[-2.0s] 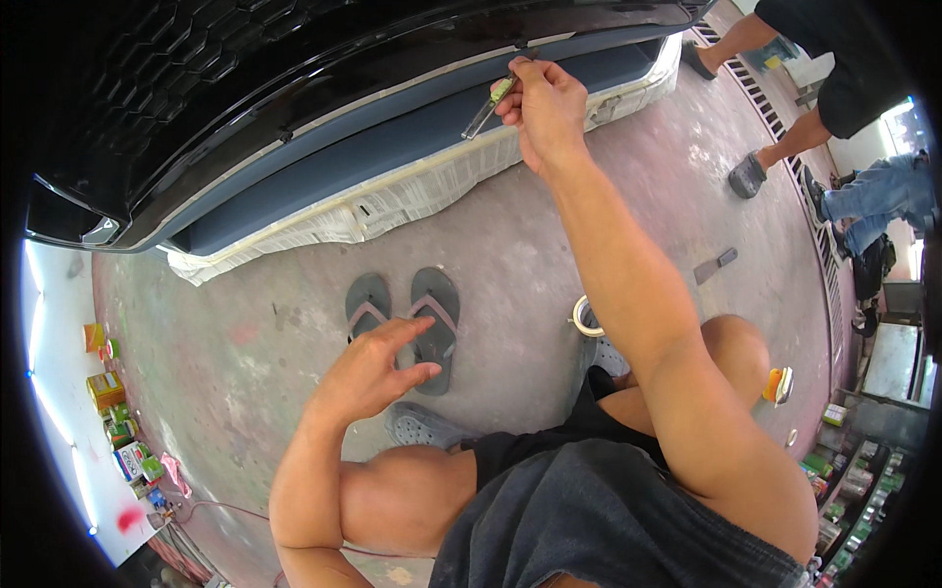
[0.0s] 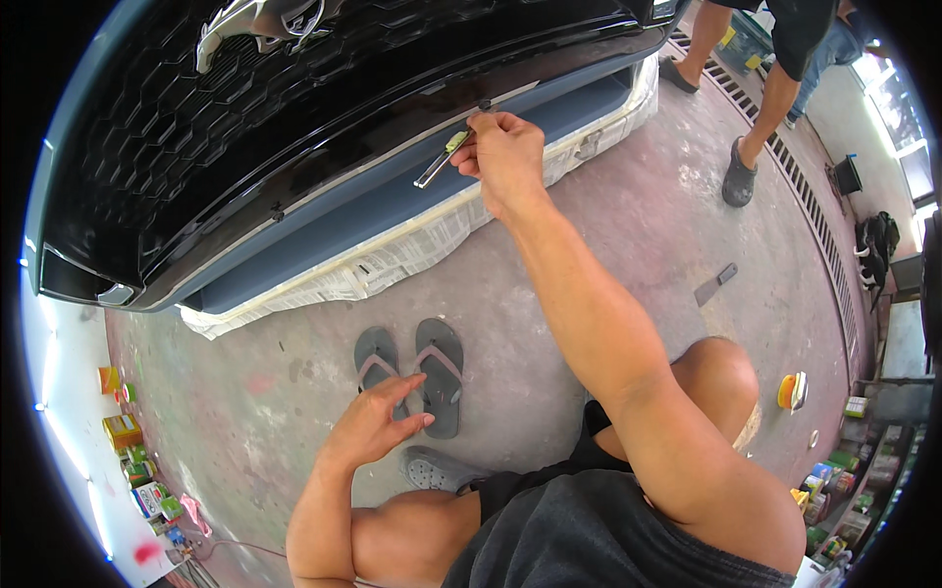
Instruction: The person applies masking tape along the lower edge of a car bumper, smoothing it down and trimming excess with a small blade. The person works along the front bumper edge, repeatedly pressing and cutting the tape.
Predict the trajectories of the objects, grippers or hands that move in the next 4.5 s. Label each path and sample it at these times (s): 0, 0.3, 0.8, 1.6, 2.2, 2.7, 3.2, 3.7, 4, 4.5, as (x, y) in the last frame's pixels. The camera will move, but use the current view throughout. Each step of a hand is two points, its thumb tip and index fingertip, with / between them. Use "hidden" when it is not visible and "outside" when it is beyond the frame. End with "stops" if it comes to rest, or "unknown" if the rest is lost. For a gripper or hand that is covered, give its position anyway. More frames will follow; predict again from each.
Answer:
slim metal utility knife: (447, 153) (431, 184) (560, 119) hidden hidden hidden (559, 84) (550, 85) (563, 73) (576, 66)
right hand: (469, 112)/(463, 127) (439, 139)/(438, 154) (554, 123)/(551, 115) (527, 100)/(518, 98) (547, 92)/(536, 90) (525, 101)/(515, 98) (539, 96)/(531, 92) (531, 96)/(522, 92) (560, 87)/(550, 83) (581, 79)/(576, 76)

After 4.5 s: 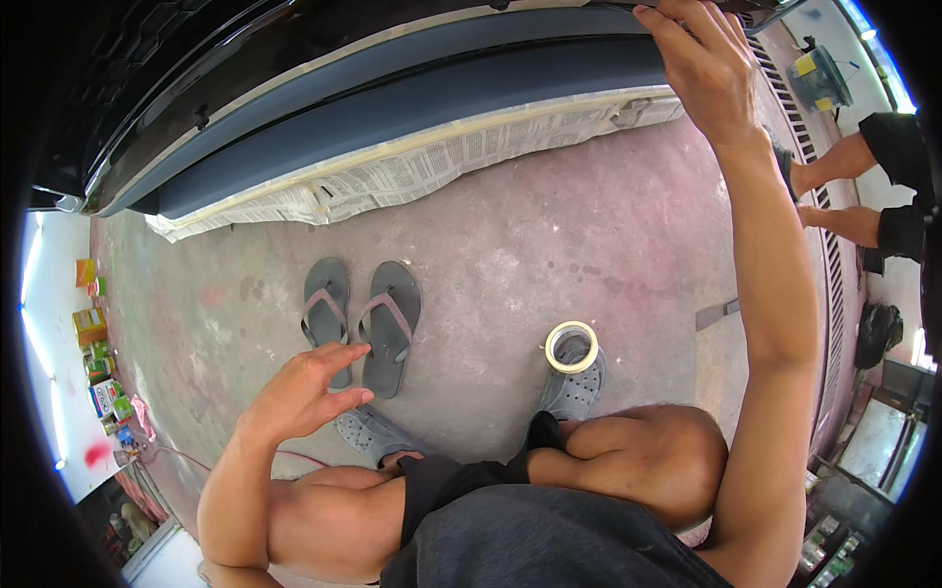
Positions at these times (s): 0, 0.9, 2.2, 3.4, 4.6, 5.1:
slim metal utility knife: (648, 7) hidden (615, 258) (612, 246) (586, 271) (463, 325)
left hand: (368, 399)/(366, 349) (377, 345)/(373, 305) (513, 101)/(509, 69) (531, 8)/outside (458, 30)/outside (313, 253)/(216, 218)
right hand: (649, 26)/(645, 19) (673, 126)/(668, 119) (581, 263)/(587, 255) (577, 252)/(582, 246) (570, 241)/(570, 234) (456, 310)/(457, 293)

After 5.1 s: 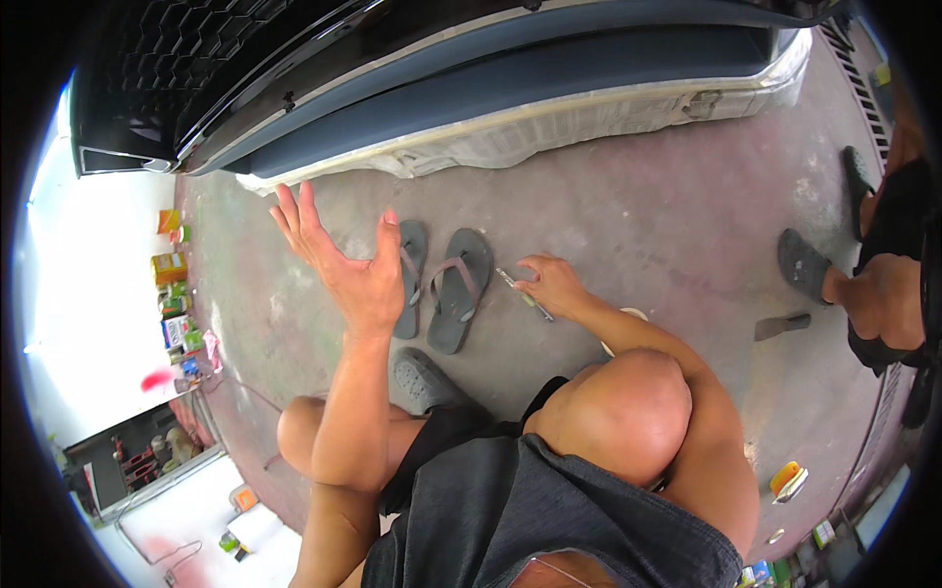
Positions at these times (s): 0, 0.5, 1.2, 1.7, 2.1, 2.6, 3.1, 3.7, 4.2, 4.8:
roll of masking tape: (627, 322) (625, 332) (662, 271) (613, 248) (611, 232) (633, 237) (637, 241) (634, 255) (634, 312) (634, 324)
short strip of masking tape: hidden hidden hidden (562, 218) (566, 197) (583, 194) (580, 187) (573, 196) (524, 147) (589, 120)
left hand: (386, 215)/(302, 182) (548, 251)/(548, 232) (616, 267)/(612, 264) (543, 204)/(540, 212) (551, 173)/(550, 186) (584, 182)/(569, 177) (595, 198)/(571, 173) (587, 204)/(566, 182) (533, 152)/(510, 141) (562, 109)/(565, 112)
right hand: (524, 281)/(527, 266) (614, 360)/(609, 337) (641, 301)/(646, 257) (593, 242)/(587, 199) (586, 217)/(573, 204) (606, 216)/(586, 213) (609, 214)/(589, 208) (601, 217)/(585, 228) (590, 322)/(581, 286) (695, 118)/(688, 97)

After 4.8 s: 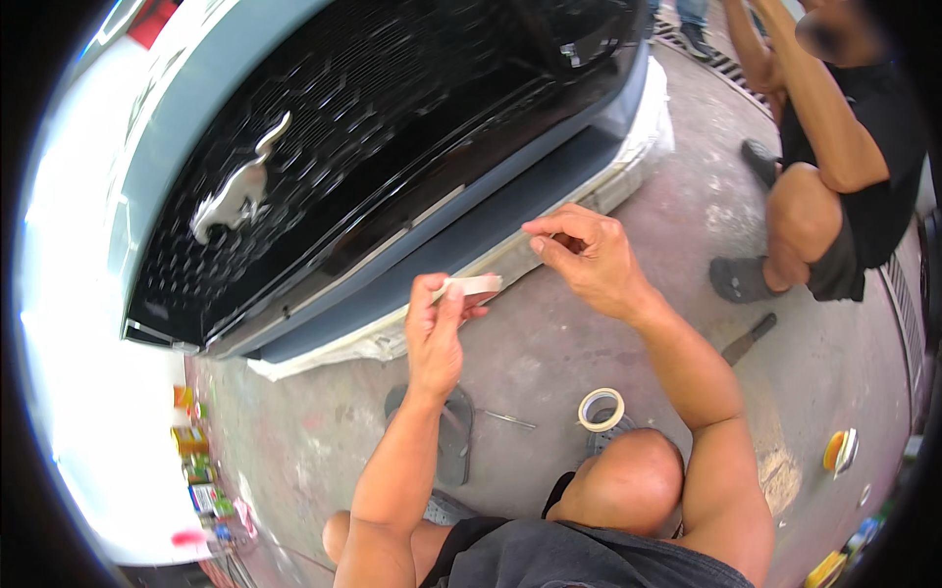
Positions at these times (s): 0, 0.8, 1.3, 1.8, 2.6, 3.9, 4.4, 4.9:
short strip of masking tape: (471, 285) (468, 303) (482, 306) (499, 306) (501, 289) (256, 290) (372, 303) (507, 259)
left hand: (450, 286)/(455, 285) (449, 302)/(456, 303) (456, 304)/(455, 294) (484, 330)/(479, 291) (513, 315)/(524, 275) (261, 310)/(261, 304) (362, 311)/(357, 296) (483, 275)/(480, 263)
right hand: (535, 251)/(529, 236) (497, 301)/(499, 295) (511, 307)/(518, 304) (535, 304)/(540, 298) (504, 278)/(511, 269) (250, 271)/(250, 267) (388, 301)/(392, 295) (544, 255)/(547, 247)

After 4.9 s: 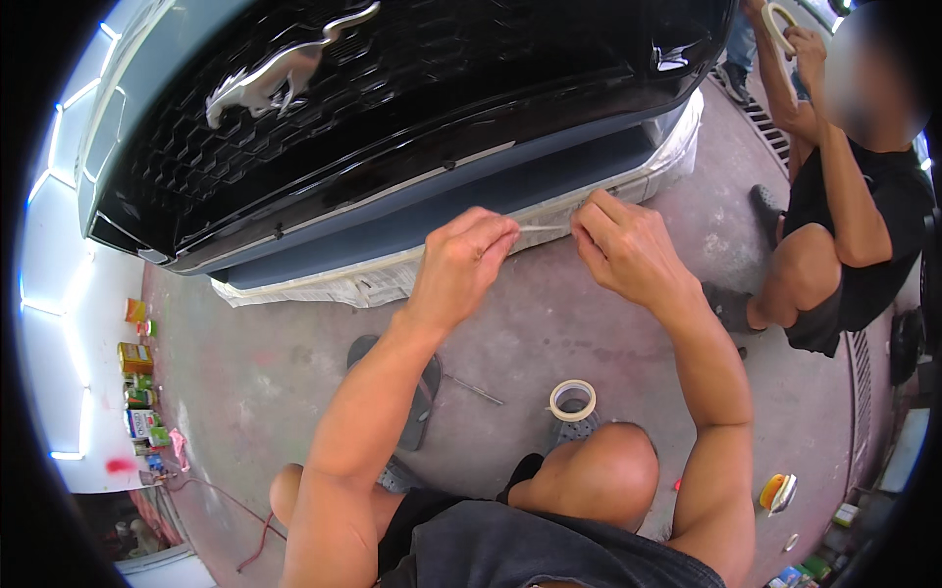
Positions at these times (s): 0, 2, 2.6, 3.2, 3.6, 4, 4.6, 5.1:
short strip of masking tape: (543, 228) (534, 156) stops
left hand: (513, 237)/(513, 225) (501, 175)/(507, 164) stops
right hand: (580, 234)/(587, 227) (572, 158)/(567, 148) (574, 152)/(570, 142) (573, 153)/(567, 140) (573, 150)/(567, 140) stops

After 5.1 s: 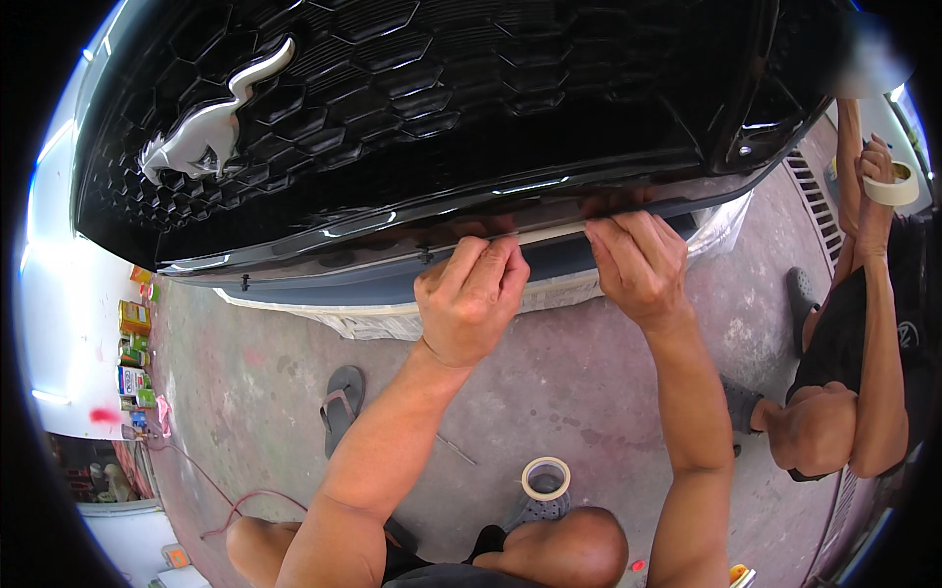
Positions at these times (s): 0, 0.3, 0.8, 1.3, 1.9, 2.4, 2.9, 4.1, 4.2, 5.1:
slim metal utility knife: (456, 448) (456, 448) (456, 448) (456, 448) (456, 448) (456, 448) (456, 448) (576, 330) (581, 328) (522, 309)
left hand: (505, 250)/(511, 241) (504, 250)/(510, 241) (512, 244)/(513, 236) (515, 232)/(511, 233) (496, 240)/(485, 241) (444, 251)/(424, 265) (416, 288)/(411, 299) (335, 423)/(337, 394) (337, 427)/(340, 396) (349, 442)/(360, 405)
right hand: (594, 228)/(596, 223) (596, 228)/(596, 224) (593, 226)/(597, 222) (591, 215)/(598, 216) (615, 214)/(639, 223) (599, 234)/(631, 252) (518, 395)/(527, 390) (599, 279)/(599, 279) (607, 264)/(601, 272) (585, 233)/(582, 234)

